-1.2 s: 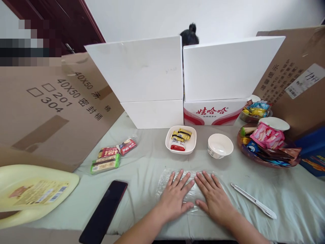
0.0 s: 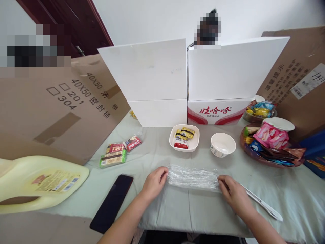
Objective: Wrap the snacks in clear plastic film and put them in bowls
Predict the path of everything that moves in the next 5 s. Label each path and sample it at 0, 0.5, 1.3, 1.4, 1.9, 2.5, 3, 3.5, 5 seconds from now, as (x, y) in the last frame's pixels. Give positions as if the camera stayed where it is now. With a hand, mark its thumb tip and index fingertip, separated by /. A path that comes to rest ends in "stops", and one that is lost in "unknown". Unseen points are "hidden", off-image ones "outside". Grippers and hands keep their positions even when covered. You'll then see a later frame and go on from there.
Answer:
clear plastic film sheet: (193, 178) (192, 174) (194, 182) (196, 189) (197, 193) (189, 186) (191, 189) (192, 184) (191, 185)
left hand: (165, 173)/(168, 174) (168, 165)/(167, 162) (184, 183)/(188, 174) (197, 202)/(200, 195) (205, 242)/(208, 222) (191, 193)/(183, 173) (187, 184)/(190, 184) (185, 180)/(190, 177) (188, 183)/(192, 178)
right hand: (221, 181)/(218, 181) (216, 174)/(216, 170) (213, 217)/(214, 194) (217, 228)/(215, 209) (222, 221)/(214, 223) (188, 169)/(185, 166) (187, 170)/(185, 168) (195, 179)/(193, 168) (197, 178)/(194, 180)

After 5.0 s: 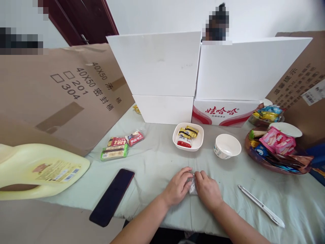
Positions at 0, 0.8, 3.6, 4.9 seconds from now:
clear plastic film sheet: (138, 135) (138, 135) (169, 155) (193, 203)
red and white snack packet: (135, 138) (135, 138) (169, 159) (192, 207)
left hand: (190, 182)/(195, 178) (187, 177)/(193, 175) (168, 164)/(169, 155) (187, 220)/(194, 210)
right hand: (199, 178)/(196, 180) (199, 193)/(194, 193) (209, 220)/(208, 219) (197, 222)/(190, 212)

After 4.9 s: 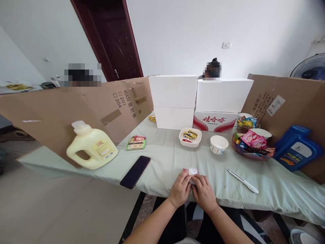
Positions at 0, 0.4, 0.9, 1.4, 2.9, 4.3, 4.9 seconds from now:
clear plastic film sheet: (192, 174) (194, 177) (194, 178) (195, 177) (188, 164) (194, 183) (189, 179)
red and white snack packet: (192, 176) (193, 177) (194, 178) (193, 176) (197, 167) (198, 170) (185, 163)
white utility knife: (243, 181) (243, 181) (226, 179) (213, 180) (228, 174) stops
left hand: (189, 184)/(193, 176) (189, 182)/(193, 176) (188, 183)/(192, 175) (188, 182)/(192, 179) (184, 164)/(180, 167) (192, 178)/(197, 172) (182, 166)/(183, 157)
right hand: (195, 185)/(191, 178) (209, 181)/(207, 176) (226, 180)/(220, 174) (217, 180)/(207, 177) (202, 171)/(199, 168) (205, 189)/(205, 193) (203, 182)/(204, 167)

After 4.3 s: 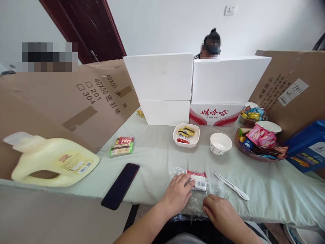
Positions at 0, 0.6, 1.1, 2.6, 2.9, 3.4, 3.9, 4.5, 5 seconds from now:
clear plastic film sheet: (192, 197) (186, 190) (186, 183) (187, 181) (184, 180) (185, 185) (193, 184) (189, 184) (187, 181)
red and white snack packet: (197, 181) (181, 172) (195, 131) stops
left hand: (189, 191)/(196, 183) (177, 176)/(178, 164) (191, 138)/(197, 133) (170, 172)/(174, 167) (157, 219)/(165, 207) (153, 192)/(156, 190) (165, 172)/(164, 167) stops
right hand: (206, 205)/(205, 209) (203, 193)/(204, 175) (203, 192)/(203, 175) (203, 173)/(203, 162) (212, 215)/(202, 194) (213, 202)/(209, 199) (224, 182)/(221, 180) (206, 177)/(206, 177) (206, 175)/(206, 178)

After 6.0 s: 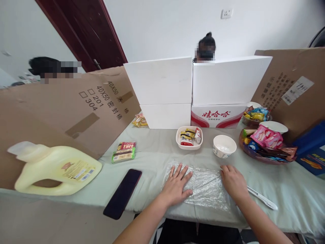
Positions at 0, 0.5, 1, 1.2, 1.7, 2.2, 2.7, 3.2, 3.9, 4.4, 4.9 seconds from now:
clear plastic film sheet: (199, 186) (189, 187) (196, 189) (196, 187) (196, 184) (193, 183) (196, 190) (197, 193) (188, 185) (189, 187) (189, 183)
left hand: (192, 192)/(193, 173) (169, 183)/(168, 169) (163, 201)/(170, 202) (164, 192)/(168, 194) (171, 171)/(170, 172) (190, 194)/(190, 176) (186, 195)/(187, 183) (202, 232)/(206, 212) (191, 206)/(191, 189) (182, 184)/(185, 183) (181, 183)/(185, 183)
right hand: (219, 171)/(218, 171) (210, 206)/(208, 182) (228, 218)/(222, 217) (228, 205)/(224, 205) (222, 183)/(222, 182) (193, 207)/(192, 180) (229, 223)/(222, 205) (217, 208)/(210, 202) (188, 173)/(185, 167) (189, 170)/(186, 166) (194, 215)/(189, 193)

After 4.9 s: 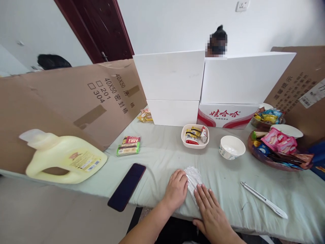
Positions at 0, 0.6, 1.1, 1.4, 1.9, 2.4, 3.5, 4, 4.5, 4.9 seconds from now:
clear plastic film sheet: (194, 183) (198, 191) (197, 187) (192, 182) (192, 182) (190, 181) hidden hidden hidden hidden
green cracker packet in film: (128, 150) (128, 150) (128, 150) (128, 150) (128, 150) (128, 150) (128, 150) (134, 153) (194, 170) (205, 192)
left hand: (185, 182)/(190, 182) (195, 190)/(199, 181) (188, 188)/(196, 179) (185, 186)/(189, 171) (190, 187)/(194, 186) (188, 186)/(190, 177) (168, 166)/(171, 161) (138, 153)/(133, 149) (187, 173)/(189, 169) (199, 204)/(205, 198)
right hand: (197, 215)/(194, 193) (205, 217)/(199, 208) (203, 201)/(197, 204) (196, 174)/(194, 176) (196, 176)/(194, 178) (195, 182)/(189, 176) (219, 149)/(222, 149) (218, 142)/(220, 139) unknown

